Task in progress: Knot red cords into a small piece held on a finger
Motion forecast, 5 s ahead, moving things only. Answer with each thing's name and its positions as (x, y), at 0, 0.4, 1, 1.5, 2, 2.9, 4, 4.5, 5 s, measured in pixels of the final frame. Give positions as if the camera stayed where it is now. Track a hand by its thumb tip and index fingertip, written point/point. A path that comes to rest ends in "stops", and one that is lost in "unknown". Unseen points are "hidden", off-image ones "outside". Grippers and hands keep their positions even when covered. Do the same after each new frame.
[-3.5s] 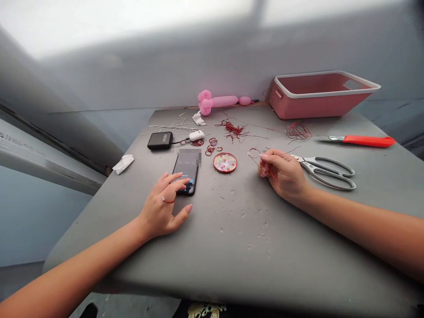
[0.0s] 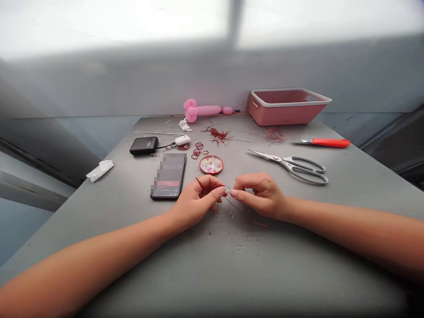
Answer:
red cord piece with bead: (228, 191) (228, 189) (218, 180) (229, 176) stops
left hand: (228, 188)/(224, 192) (229, 197)/(225, 195) (220, 182)/(212, 181) (209, 186)/(209, 175) (174, 181)/(166, 166) (164, 152)/(172, 154) (164, 152)/(172, 153) (162, 154)/(172, 156) (160, 152)/(169, 157)
right hand: (232, 193)/(244, 203) (231, 186)/(241, 198) (237, 184)/(230, 177) (236, 176)/(240, 182) stops

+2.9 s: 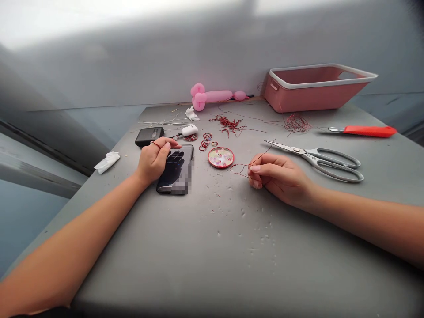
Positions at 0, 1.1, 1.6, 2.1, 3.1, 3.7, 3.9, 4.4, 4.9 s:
red cord piece with bead: (240, 169) (239, 170) (239, 169) (239, 169) (240, 169) (239, 169) (240, 172) (231, 182) (233, 191)
left hand: (168, 143)/(178, 145) (169, 144)/(178, 145) (167, 146)/(178, 148) (164, 144)/(174, 149) (169, 164)/(179, 166) (170, 162)/(180, 159) (185, 154)/(191, 157) (227, 181)/(222, 180) (240, 200)/(229, 197)
right hand: (249, 170)/(254, 174) (249, 170)/(254, 175) (249, 170)/(255, 175) (249, 170)/(254, 175) (249, 170)/(255, 175) (249, 170)/(255, 175) (249, 174)/(252, 179) (235, 187)/(236, 193) (237, 192)/(237, 196)

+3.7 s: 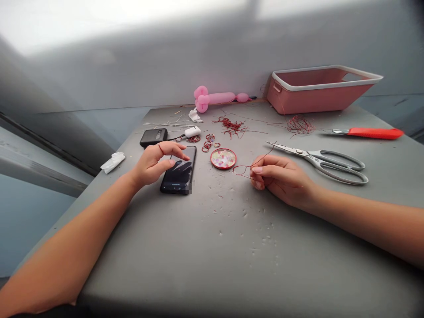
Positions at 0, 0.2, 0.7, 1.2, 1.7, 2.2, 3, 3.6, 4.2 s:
red cord piece with bead: (242, 170) (242, 172) (233, 183) (236, 191) (239, 196) (232, 182) (235, 184) (237, 193) (231, 192)
left hand: (174, 163)/(184, 159) (189, 154)/(195, 158) (230, 182)/(225, 181) (242, 201)/(232, 197) (246, 201)/(237, 201) (230, 181)/(225, 187) (242, 195)/(232, 197) (243, 203)/(236, 204) (233, 199)/(235, 210)
right hand: (252, 171)/(258, 177) (251, 175)/(255, 180) (238, 188)/(238, 193) (239, 192)/(240, 196) (238, 194)/(241, 197) (271, 144)/(255, 163) (239, 188)/(244, 195) (238, 197)/(245, 206) (247, 198)/(235, 202)

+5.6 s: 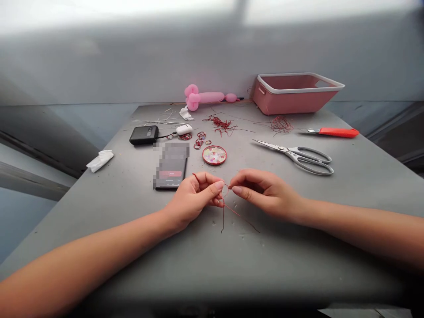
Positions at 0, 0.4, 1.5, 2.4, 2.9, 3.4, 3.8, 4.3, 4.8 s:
red cord piece with bead: (224, 194) (240, 201) (237, 204) (234, 192) (236, 200) (234, 186) (238, 192) (240, 199) (238, 196)
left hand: (229, 184)/(222, 186) (239, 206)/(235, 198) (236, 217)/(230, 201) (231, 185)/(229, 188) (237, 197)/(231, 199) (231, 192)/(224, 180) (236, 207)/(234, 191) (239, 216)/(233, 201) (236, 194)/(232, 190)
right hand: (233, 191)/(231, 194) (244, 196)/(244, 201) (242, 201)/(242, 205) (242, 190)/(237, 193) (246, 188)/(239, 197) (245, 175)/(247, 177) (240, 190)/(240, 198) (239, 200)/(244, 207) (241, 194)/(246, 204)

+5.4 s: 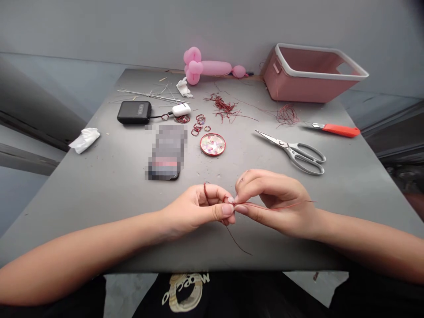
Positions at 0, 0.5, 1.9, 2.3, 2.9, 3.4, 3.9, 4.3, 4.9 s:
left hand: (239, 208)/(231, 208) (243, 225)/(226, 222) (230, 212)/(229, 205) (229, 206)/(231, 201) (231, 209)/(231, 203) (232, 199)/(226, 194) (236, 200)/(226, 188) (240, 215)/(225, 198) (245, 222)/(228, 204)
right hand: (237, 207)/(239, 211) (234, 208)/(234, 213) (236, 199)/(235, 202) (240, 198)/(241, 202) (238, 201)/(237, 205) (237, 203)/(240, 209) (235, 196)/(239, 200) (234, 200)/(235, 205) (233, 196)/(232, 202)

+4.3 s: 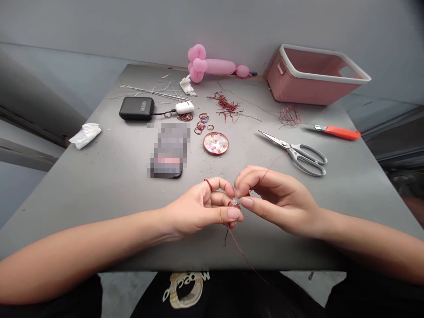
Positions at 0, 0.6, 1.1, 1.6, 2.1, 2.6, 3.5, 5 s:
red cord piece with bead: (235, 204) (233, 208) (238, 184) (231, 185) (229, 190) (224, 186) (222, 185) (238, 162)
left hand: (247, 215)/(230, 197) (251, 222)/(232, 203) (239, 197)/(235, 185) (230, 192)/(228, 187) (224, 198)/(229, 200) (219, 192)/(223, 191) (218, 191)/(225, 189) (186, 141)/(172, 129)
right hand: (241, 199)/(242, 204) (238, 195)/(238, 202) (252, 189)/(244, 195) (238, 190)/(236, 192) (244, 200)/(240, 204) (240, 197)/(236, 201) (226, 196)/(224, 190) (241, 171)/(237, 168)

